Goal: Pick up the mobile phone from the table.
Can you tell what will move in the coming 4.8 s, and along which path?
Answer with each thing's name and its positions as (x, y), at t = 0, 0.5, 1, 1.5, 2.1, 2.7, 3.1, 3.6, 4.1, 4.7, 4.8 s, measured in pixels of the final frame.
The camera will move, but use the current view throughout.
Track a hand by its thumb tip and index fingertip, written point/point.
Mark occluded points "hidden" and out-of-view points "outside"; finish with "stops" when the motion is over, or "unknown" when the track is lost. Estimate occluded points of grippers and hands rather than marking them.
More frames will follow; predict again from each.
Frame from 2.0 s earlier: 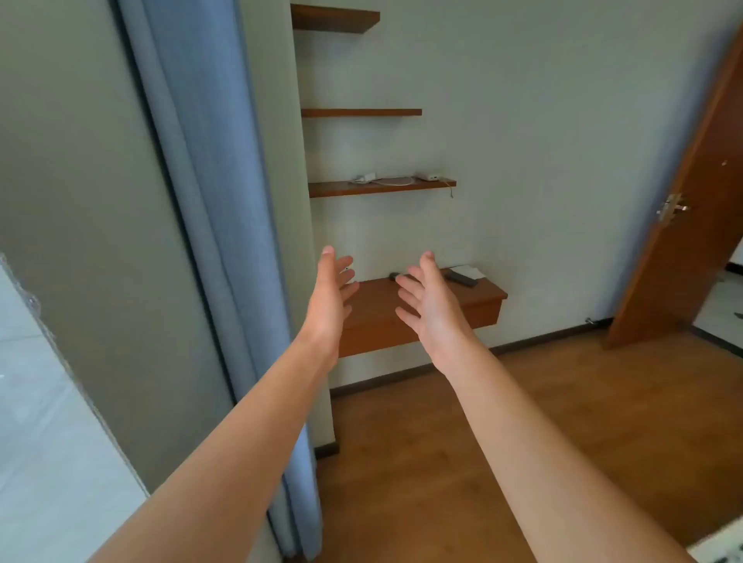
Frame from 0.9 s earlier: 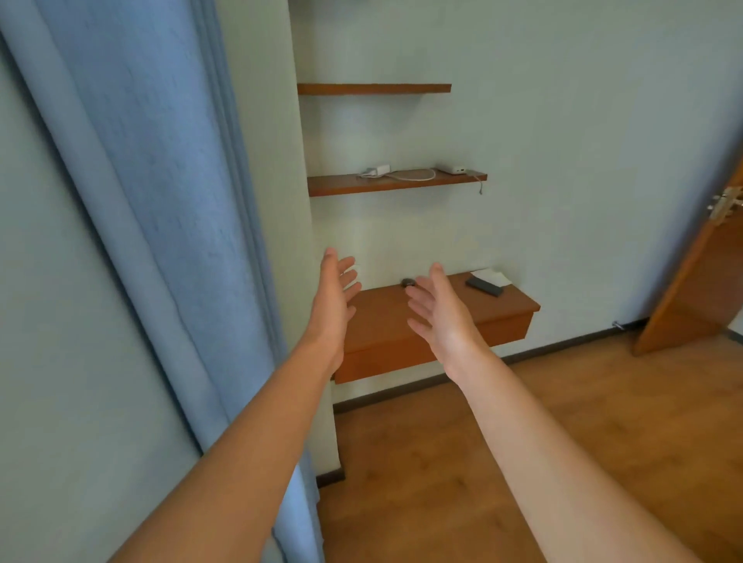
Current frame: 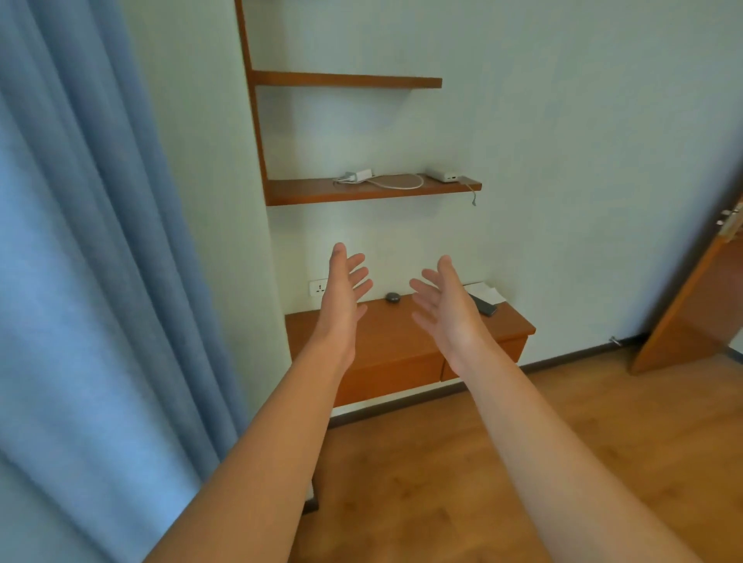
left hand: (343, 247)/(364, 249) (452, 225)/(470, 231) (563, 229)/(578, 241) (630, 220)/(638, 232) (597, 212)/(603, 221) (537, 207)/(532, 215) (488, 215)/(483, 222) (465, 224)/(459, 231) (464, 238)/(456, 250) (470, 276)/(461, 283) (474, 282)/(461, 287)
right hand: (440, 257)/(424, 263) (527, 239)/(511, 251) (639, 247)/(617, 260) (691, 234)/(666, 246) (633, 215)/(618, 227) (562, 202)/(545, 212) (512, 205)/(498, 215) (477, 217)/(466, 228) (466, 231)/(457, 243) (468, 260)/(464, 273) (469, 262)/(466, 275)

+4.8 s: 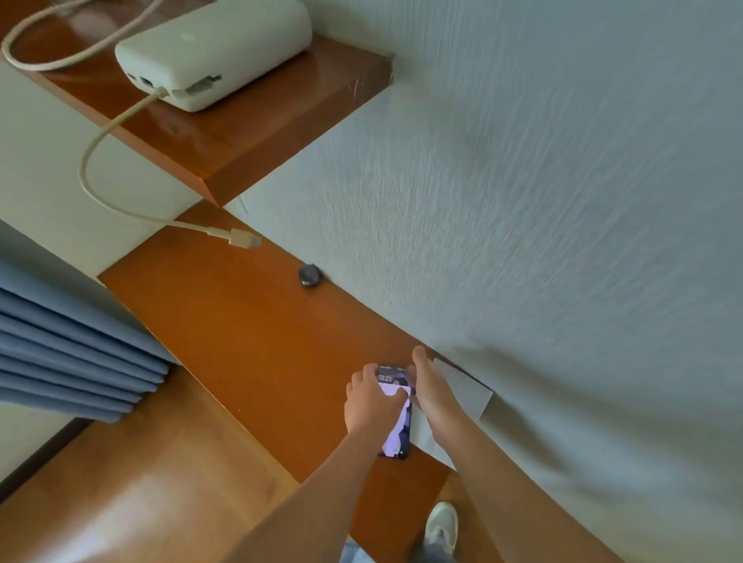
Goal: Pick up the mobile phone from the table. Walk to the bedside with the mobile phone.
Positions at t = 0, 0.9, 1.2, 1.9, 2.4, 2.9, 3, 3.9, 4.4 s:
black mobile phone: (398, 416) (393, 404) (389, 381) (367, 310) (369, 266) (455, 316) (500, 335) outside hidden
left hand: (404, 384)/(380, 365) (414, 415)/(373, 388) (414, 388)/(370, 367) (387, 315)/(362, 304) (380, 268)/(374, 261) (466, 330)/(466, 313) (519, 355)/(511, 330) unknown
right hand: (416, 345)/(406, 357) (435, 348)/(424, 355) (433, 332)/(419, 337) (442, 272)/(413, 270) (454, 238)/(429, 234) (603, 328)/(561, 305) (683, 363)/(616, 328) unknown

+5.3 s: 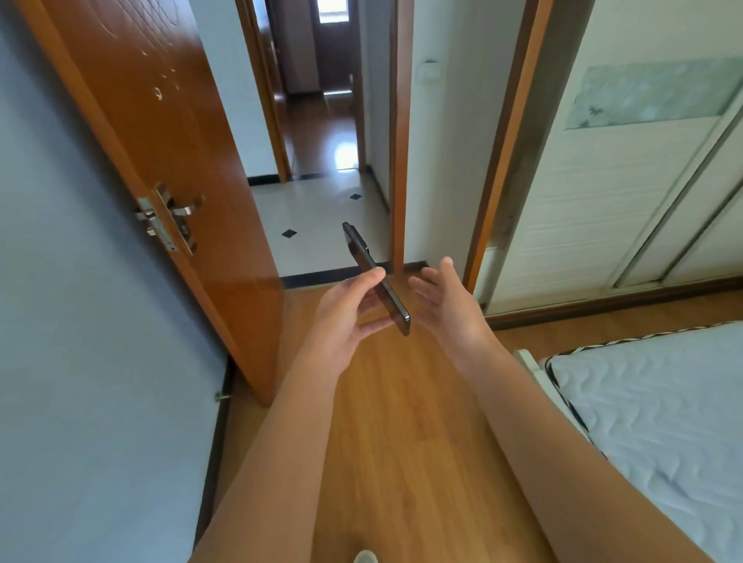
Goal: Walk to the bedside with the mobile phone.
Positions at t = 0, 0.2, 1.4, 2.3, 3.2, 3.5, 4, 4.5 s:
black mobile phone: (377, 279) (380, 237) (437, 145) (550, 124) (646, 113) (682, 106) (723, 112) outside
left hand: (383, 273)/(383, 277) (386, 235)/(387, 239) (441, 137)/(439, 150) (554, 117)/(554, 128) (650, 109)/(650, 118) (685, 99)/(688, 109) (728, 107)/(728, 116) outside
right hand: (440, 255)/(420, 264) (442, 218)/(425, 230) (473, 128)/(463, 142) (596, 116)/(586, 130) (690, 107)/(683, 123) (712, 99)/(706, 114) outside outside

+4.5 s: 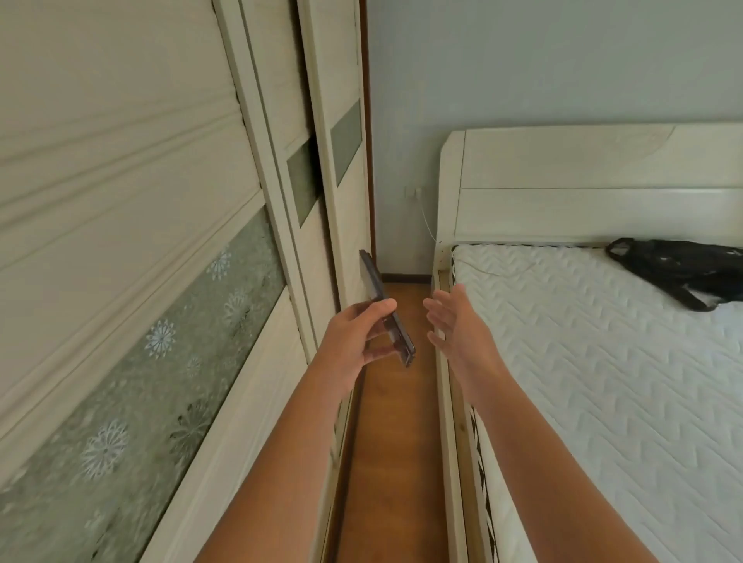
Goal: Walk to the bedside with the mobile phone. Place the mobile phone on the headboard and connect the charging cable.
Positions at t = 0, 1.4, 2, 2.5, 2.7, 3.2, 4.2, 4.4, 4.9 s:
black mobile phone: (387, 308) (400, 162) (439, 158) (472, 150) (485, 155) (483, 158) (474, 186) (472, 192) (471, 211)
left hand: (394, 302)/(392, 303) (404, 162)/(404, 169) (442, 159)/(442, 164) (476, 152)/(476, 157) (488, 157)/(489, 163) (486, 159)/(487, 165) (477, 187)/(475, 187) (474, 193)/(473, 192) (472, 212)/(472, 211)
right hand: (453, 284)/(433, 288) (431, 160)/(424, 171) (465, 150)/(459, 161) (494, 149)/(487, 159) (507, 149)/(503, 159) (502, 150)/(500, 162) (496, 174)/(492, 186) (494, 176)/(492, 189) (491, 201)/(488, 212)

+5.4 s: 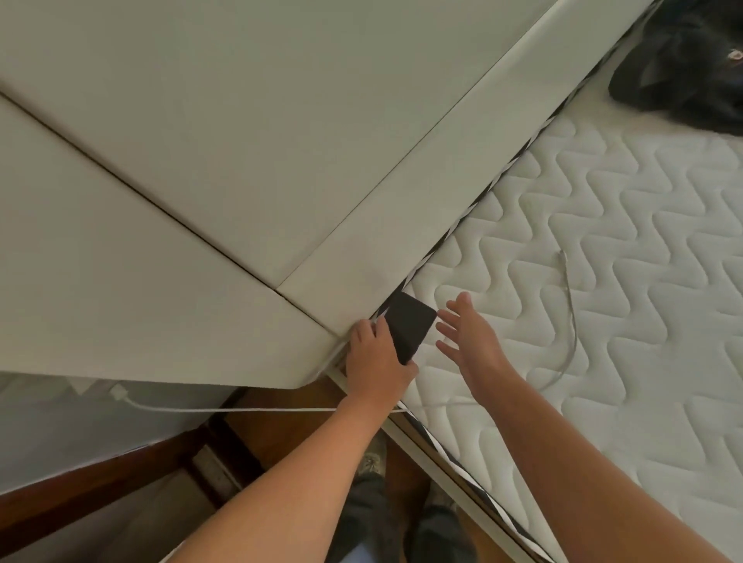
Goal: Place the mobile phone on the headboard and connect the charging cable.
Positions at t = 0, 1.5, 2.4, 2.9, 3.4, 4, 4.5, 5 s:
black mobile phone: (401, 331) (376, 346) (395, 333) stops
white charging cable: (424, 405) (424, 405) (554, 369) (562, 379) (566, 383) (574, 404) (533, 420) (443, 471)
left hand: (415, 356)/(383, 314) (446, 317)/(424, 292) (576, 302)/(579, 283) (581, 294)/(577, 302) (574, 299)/(576, 301) (591, 300)/(587, 310) (510, 311)/(518, 304) (406, 326)/(417, 337)
right hand: (461, 294)/(447, 301) (480, 304)/(463, 301) (658, 308)/(633, 310) (661, 310)/(630, 302) (649, 309)/(620, 302) (655, 322)/(622, 314) (596, 303)/(567, 297) (469, 301)/(449, 299)

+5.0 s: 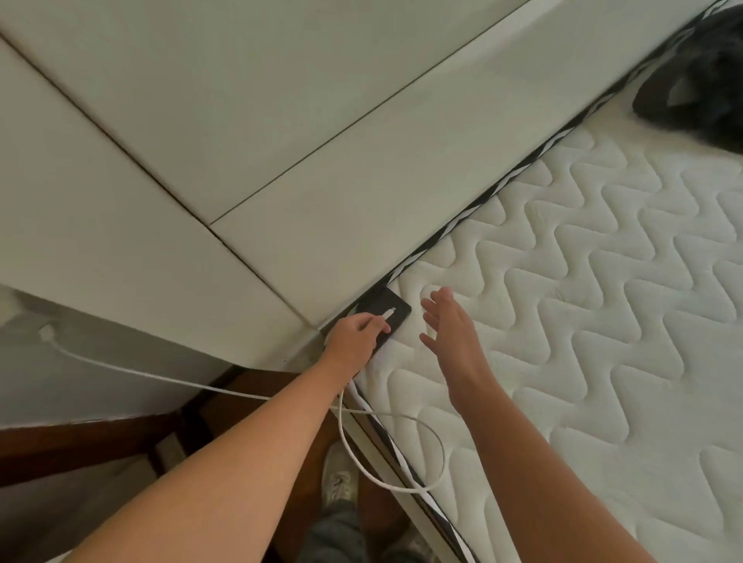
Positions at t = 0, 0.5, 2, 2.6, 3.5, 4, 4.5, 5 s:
black mobile phone: (378, 315) (378, 315) (365, 327) stops
white charging cable: (401, 489) (290, 429) (162, 363) (295, 439) (290, 438) (289, 435) (288, 435) (297, 435)
left hand: (379, 317)/(389, 331) (321, 349)/(331, 358) (324, 366)/(329, 366) (326, 365)/(330, 364) (319, 365)/(323, 363) (319, 365)/(323, 363) (324, 366)/(325, 365) (329, 364)/(331, 363)
right hand: (444, 287)/(427, 290) (372, 301)/(370, 302) (343, 318)/(360, 304) (356, 353)/(370, 317) (358, 357)/(372, 311) (362, 355)/(372, 311) (356, 360)/(372, 313) (355, 358)/(372, 312)

